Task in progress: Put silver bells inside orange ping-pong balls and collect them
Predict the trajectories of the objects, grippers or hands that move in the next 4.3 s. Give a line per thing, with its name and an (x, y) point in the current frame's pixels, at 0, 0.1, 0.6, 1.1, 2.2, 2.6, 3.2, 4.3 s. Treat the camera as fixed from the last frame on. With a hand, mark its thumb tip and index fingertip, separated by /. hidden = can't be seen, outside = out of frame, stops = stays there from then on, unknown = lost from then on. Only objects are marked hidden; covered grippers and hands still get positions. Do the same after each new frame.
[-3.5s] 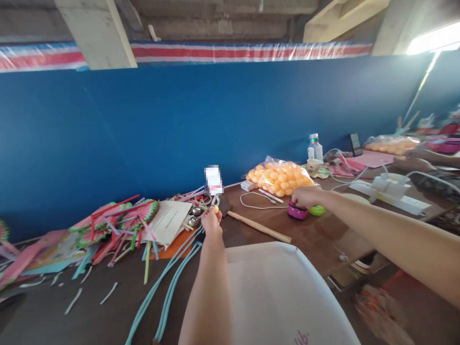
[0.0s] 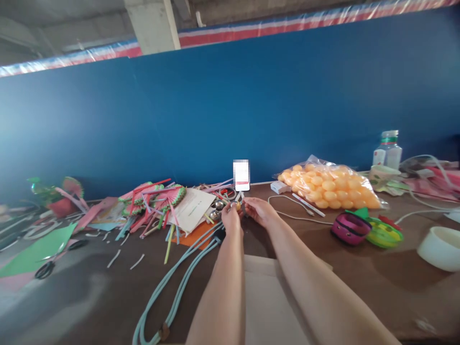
left hand: (235, 201)/(232, 200) (235, 201)/(232, 200) (233, 200)/(232, 199) (234, 200)/(233, 199) (230, 198)/(229, 198) (233, 196)/(232, 197) (235, 196)/(231, 194) (240, 196)/(236, 192)

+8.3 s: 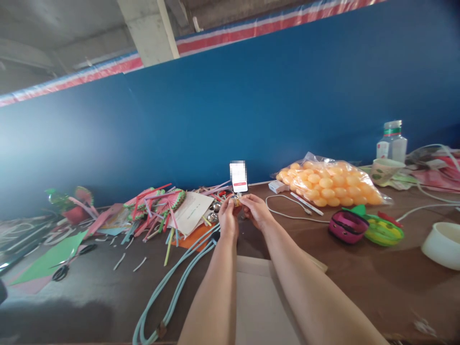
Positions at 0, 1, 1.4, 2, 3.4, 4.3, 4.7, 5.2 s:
orange ping-pong ball: (237, 201) (236, 200) (235, 201) (234, 201) (236, 202) (230, 207) stops
hammer with wooden handle: (318, 265) (318, 265) (318, 265) (318, 265) (318, 265) (318, 265) (284, 220) (277, 225)
left hand: (233, 198)/(233, 195) (232, 197)/(233, 195) (236, 197)/(234, 194) (234, 197)/(234, 194) (233, 198)/(233, 194) (225, 203)/(227, 203) stops
right hand: (238, 198)/(243, 202) (239, 197)/(242, 201) (238, 197)/(242, 202) (236, 198)/(242, 201) (237, 198)/(243, 201) (253, 220)/(254, 216) (251, 205)/(248, 200) (243, 203)/(239, 197)

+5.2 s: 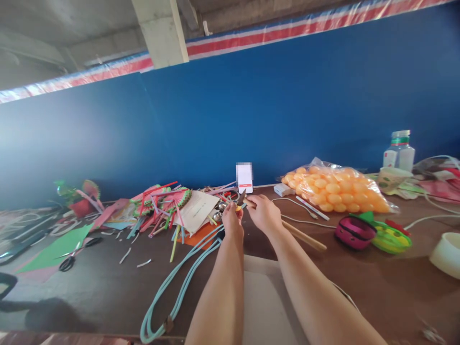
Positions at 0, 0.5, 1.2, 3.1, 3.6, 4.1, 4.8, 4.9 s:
hammer with wooden handle: (286, 226) (286, 227) (287, 227) (274, 212) (265, 208) (258, 205) (292, 234) (292, 233)

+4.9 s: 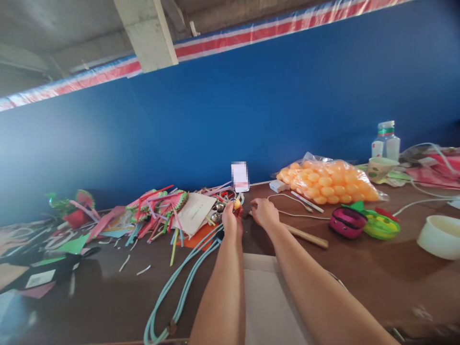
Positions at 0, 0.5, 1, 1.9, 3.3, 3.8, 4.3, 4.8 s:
left hand: (232, 201)/(232, 201) (237, 199)/(238, 198) stops
right hand: (254, 207)/(251, 204) (245, 195)/(242, 196) (242, 199)/(242, 197) (241, 199)/(242, 198) (242, 199)/(241, 197) (242, 198)/(242, 198) (242, 199)/(242, 197) (244, 196)/(243, 198)

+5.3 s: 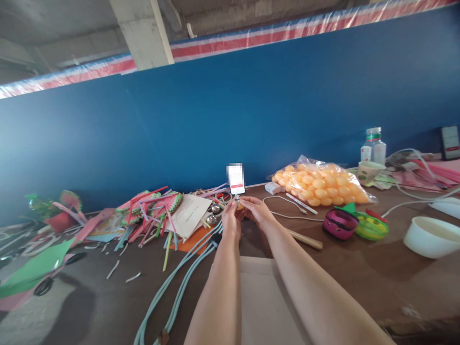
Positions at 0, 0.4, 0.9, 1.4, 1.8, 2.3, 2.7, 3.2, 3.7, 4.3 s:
orange ping-pong ball: (239, 205) (239, 205) (239, 205) (235, 207) (233, 210) (233, 211) stops
hammer with wooden handle: (287, 232) (287, 232) (287, 232) (284, 231) (279, 223) (276, 222) (276, 222) (282, 231) stops
left hand: (237, 200)/(237, 198) (237, 200)/(237, 199) (236, 201)/(237, 200) (229, 203)/(230, 203) (227, 206)/(228, 206) (228, 205)/(228, 206) (228, 205)/(228, 207) stops
right hand: (239, 200)/(239, 200) (238, 201)/(239, 201) (239, 200)/(239, 201) (252, 218)/(251, 212) (250, 202)/(248, 195) (244, 204)/(240, 198) (245, 205)/(240, 200) (250, 214)/(247, 210) (245, 211)/(243, 208) (247, 201)/(243, 198)

